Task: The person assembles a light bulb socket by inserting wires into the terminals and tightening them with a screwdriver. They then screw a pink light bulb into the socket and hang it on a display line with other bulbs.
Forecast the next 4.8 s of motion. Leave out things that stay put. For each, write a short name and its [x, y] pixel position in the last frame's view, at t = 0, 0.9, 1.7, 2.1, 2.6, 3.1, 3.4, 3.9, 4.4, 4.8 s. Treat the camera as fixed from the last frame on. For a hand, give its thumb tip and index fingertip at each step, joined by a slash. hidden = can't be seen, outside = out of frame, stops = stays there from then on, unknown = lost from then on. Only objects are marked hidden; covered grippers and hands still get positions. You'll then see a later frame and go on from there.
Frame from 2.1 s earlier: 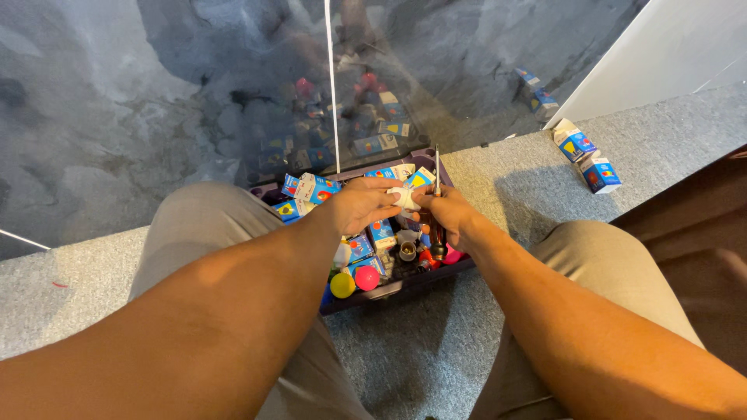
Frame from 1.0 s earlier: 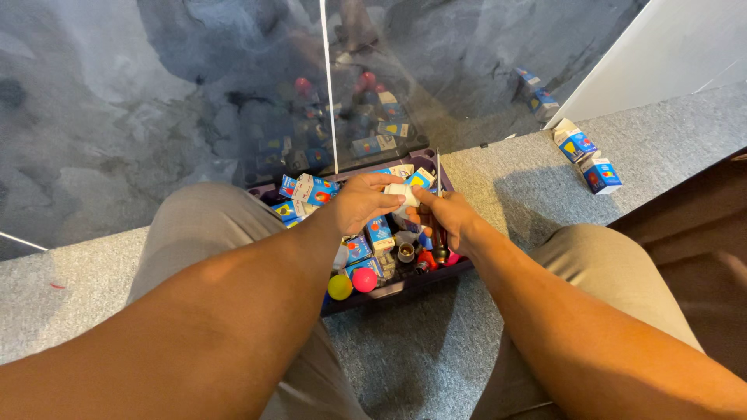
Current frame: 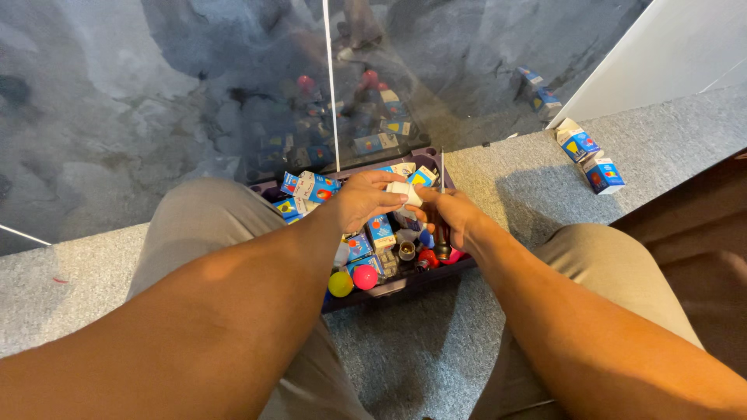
screwdriver with red and black handle: [442, 210] [419, 239] [416, 239] stops
white bulb socket: [404, 195] [403, 255] hidden hidden hidden [392, 239] [393, 248] [400, 241] [403, 249] [402, 246]
pink light bulb: [365, 276] [365, 276] [365, 276] [365, 276] [365, 276] [365, 276] [365, 276] [368, 251] [373, 245] [375, 247]
left hand: [402, 198]/[405, 181] [376, 226]/[372, 222] [347, 247]/[335, 231] [360, 249]/[346, 245] [374, 243]/[367, 245] [366, 239]/[354, 236] [376, 266]/[368, 254] [384, 249]/[375, 249] [389, 241]/[367, 244] [390, 245]/[371, 250]
right hand: [419, 188]/[416, 199] [404, 262]/[405, 253] [404, 257]/[402, 247] [395, 248]/[393, 239] [390, 239]/[391, 229] [390, 232]/[393, 227] [393, 237]/[391, 232] [392, 229]/[396, 227] [393, 237]/[394, 229] [393, 236]/[394, 229]

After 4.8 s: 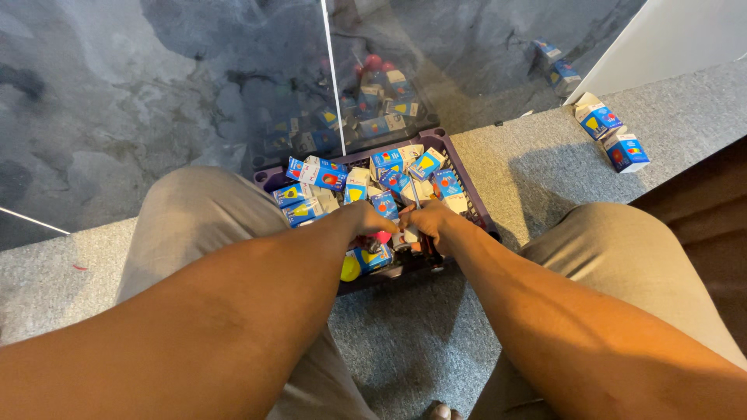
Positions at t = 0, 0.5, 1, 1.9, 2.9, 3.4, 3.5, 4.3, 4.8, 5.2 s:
screwdriver with red and black handle: [421, 223] [420, 218] [429, 216] outside hidden hidden hidden hidden hidden hidden
pink light bulb: [382, 236] [392, 221] [413, 195] outside hidden hidden hidden hidden hidden hidden
left hand: [397, 233]/[377, 238] [406, 207]/[409, 215] [405, 189]/[408, 191] outside unknown
right hand: [400, 224]/[401, 217] [401, 216]/[396, 211] [404, 201]/[406, 194] outside unknown

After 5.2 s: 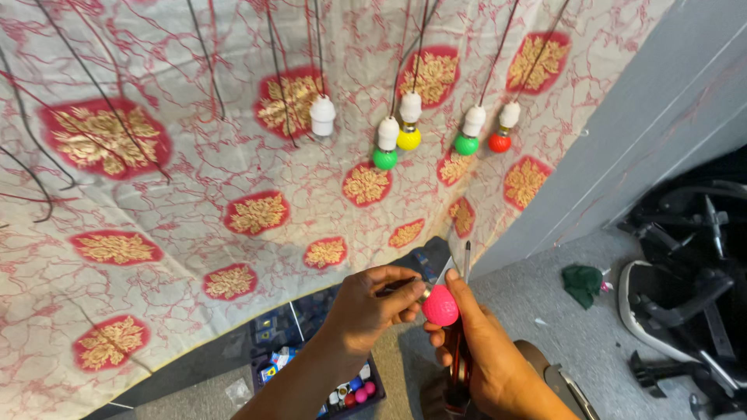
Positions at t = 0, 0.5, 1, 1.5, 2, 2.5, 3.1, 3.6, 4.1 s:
screwdriver with red and black handle: [460, 327] [399, 286] [350, 282] [336, 283] [343, 286] [350, 292] [402, 255] [433, 226] [441, 172]
pink light bulb: [439, 304] [332, 240] [286, 239] [284, 249] [293, 250] [295, 247] [370, 212] [397, 188] [388, 135]
left hand: [418, 286]/[419, 283] [295, 221]/[317, 230] [250, 222]/[274, 225] [251, 228]/[284, 229] [266, 234]/[294, 236] [273, 229]/[303, 223] [333, 161]/[324, 130] [345, 142]/[330, 105] [297, 91]/[300, 91]
right hand: [456, 273]/[432, 306] [365, 249]/[363, 265] [302, 254]/[313, 262] [285, 254]/[303, 239] [284, 264]/[317, 244] [304, 263]/[317, 280] [378, 203]/[378, 210] [412, 182]/[411, 187] [391, 139]/[394, 122]

